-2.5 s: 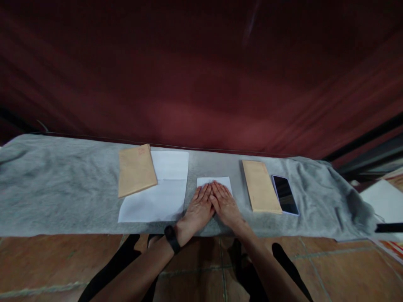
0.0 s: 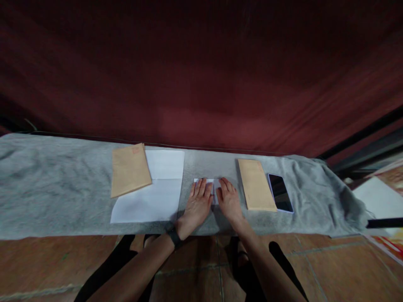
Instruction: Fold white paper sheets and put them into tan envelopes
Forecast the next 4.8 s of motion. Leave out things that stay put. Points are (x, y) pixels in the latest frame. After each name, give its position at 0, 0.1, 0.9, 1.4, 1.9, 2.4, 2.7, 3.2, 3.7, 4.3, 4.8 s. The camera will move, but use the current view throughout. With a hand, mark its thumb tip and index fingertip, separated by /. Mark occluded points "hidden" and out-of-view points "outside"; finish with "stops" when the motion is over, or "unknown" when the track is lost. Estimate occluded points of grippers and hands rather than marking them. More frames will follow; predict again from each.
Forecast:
left hand: (209, 197)/(211, 185) (209, 198)/(212, 185) (206, 194)/(200, 179) (207, 197)/(207, 183) (227, 221)/(228, 206) (230, 214)/(234, 201) (226, 210)/(233, 193) (225, 200)/(232, 187) (222, 194)/(226, 181) (212, 191)/(211, 179) (208, 195)/(200, 179)
right hand: (219, 190)/(219, 180) (213, 192)/(212, 182) (216, 191)/(222, 179) (219, 194)/(225, 181) (223, 190)/(225, 182) (223, 188)/(225, 181) (222, 189)/(224, 181) (222, 189)/(224, 180) (219, 192)/(221, 181) (219, 196)/(221, 183) (224, 195)/(227, 183)

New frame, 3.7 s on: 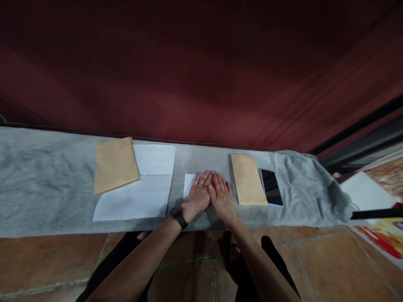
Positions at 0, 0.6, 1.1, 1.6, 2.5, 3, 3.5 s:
folded white paper: (199, 184) (205, 186) (204, 186) (204, 187) (203, 186) (200, 191) (217, 173)
left hand: (213, 190)/(218, 177) (203, 187)/(203, 174) (199, 190)/(192, 175) (200, 193)/(200, 178) (200, 194)/(200, 180) (191, 182)/(196, 180) (193, 166)/(198, 169)
right hand: (210, 188)/(213, 176) (211, 192)/(213, 178) (215, 191)/(218, 178) (215, 191)/(217, 177) (209, 195)/(215, 180) (209, 196)/(214, 181) (219, 183)/(212, 180)

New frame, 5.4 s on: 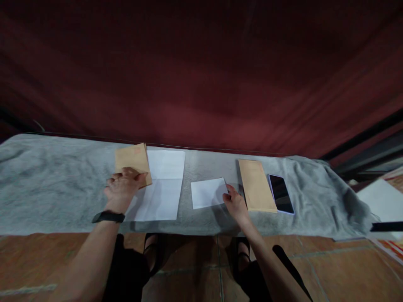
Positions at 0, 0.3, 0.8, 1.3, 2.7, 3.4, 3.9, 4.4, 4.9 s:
tan envelope: (133, 166) (131, 167) (136, 167) (174, 163) (209, 181) (208, 193) (208, 190) stops
left hand: (145, 173)/(126, 173) (141, 175)/(118, 171) (139, 174)/(121, 168) (174, 173)/(169, 171) (213, 202)/(212, 181) (212, 217)/(220, 181) (209, 204)/(221, 181) (210, 207)/(218, 181) (208, 202)/(218, 177)
right hand: (226, 196)/(225, 186) (226, 195)/(226, 186) (225, 195)/(227, 186) (219, 192)/(217, 186) (224, 190)/(220, 189) (229, 199)/(224, 199) (232, 190)/(230, 183) (230, 190)/(225, 190) (241, 181)/(235, 182)

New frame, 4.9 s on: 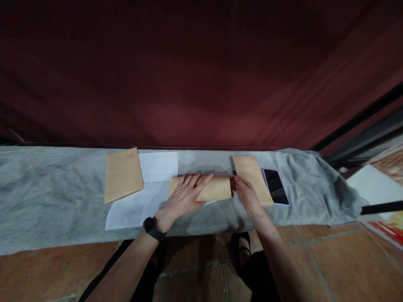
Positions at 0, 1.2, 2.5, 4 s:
folded white paper: (208, 203) (228, 168) (222, 180) hidden
tan envelope: (200, 189) (175, 183) (188, 184) (193, 190)
left hand: (204, 202)/(212, 176) (178, 197)/(183, 168) (193, 201)/(197, 170) (201, 204)/(209, 177)
right hand: (235, 178)/(230, 179) (240, 175)/(240, 175) (222, 186)/(222, 190) (220, 191)/(218, 189)

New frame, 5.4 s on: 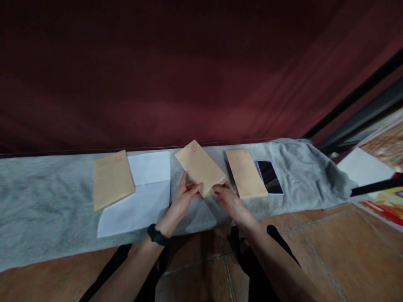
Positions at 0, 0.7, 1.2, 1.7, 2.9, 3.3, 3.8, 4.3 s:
tan envelope: (201, 168) (206, 179) (206, 177) (207, 179) stops
left hand: (200, 185)/(186, 172) (200, 199)/(203, 183) (212, 184)/(214, 175) (215, 174)/(215, 164) (219, 198)/(222, 185) (224, 215)/(222, 202) (225, 228)/(223, 204) (221, 234)/(221, 211)
right hand: (211, 188)/(208, 182) (210, 192)/(207, 179) (206, 199)/(203, 186) (207, 206)/(201, 206) (216, 181)/(213, 185) (203, 186)/(197, 183) (200, 180)/(197, 169) (200, 168)/(203, 158)

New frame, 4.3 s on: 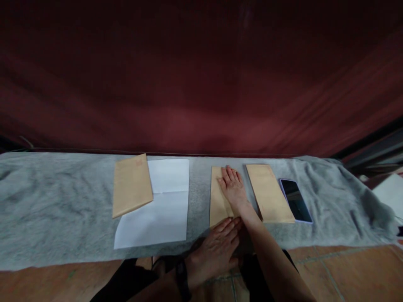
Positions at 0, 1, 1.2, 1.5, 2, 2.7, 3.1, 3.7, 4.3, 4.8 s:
left hand: (243, 262)/(242, 233) (246, 258)/(244, 235) (244, 256)/(242, 235) (243, 255)/(243, 232) (233, 239)/(236, 220) (225, 228)/(228, 215) (222, 224)/(225, 212) (218, 219)/(218, 201) (217, 218)/(211, 193) (217, 218)/(216, 211)
right hand: (220, 180)/(223, 169) (220, 211)/(217, 194) (222, 216)/(216, 201) (225, 205)/(220, 191) (224, 193)/(227, 179) (222, 208)/(219, 192) (221, 220)/(217, 201) (223, 216)/(218, 200) (225, 222)/(219, 202) (231, 220)/(221, 206)

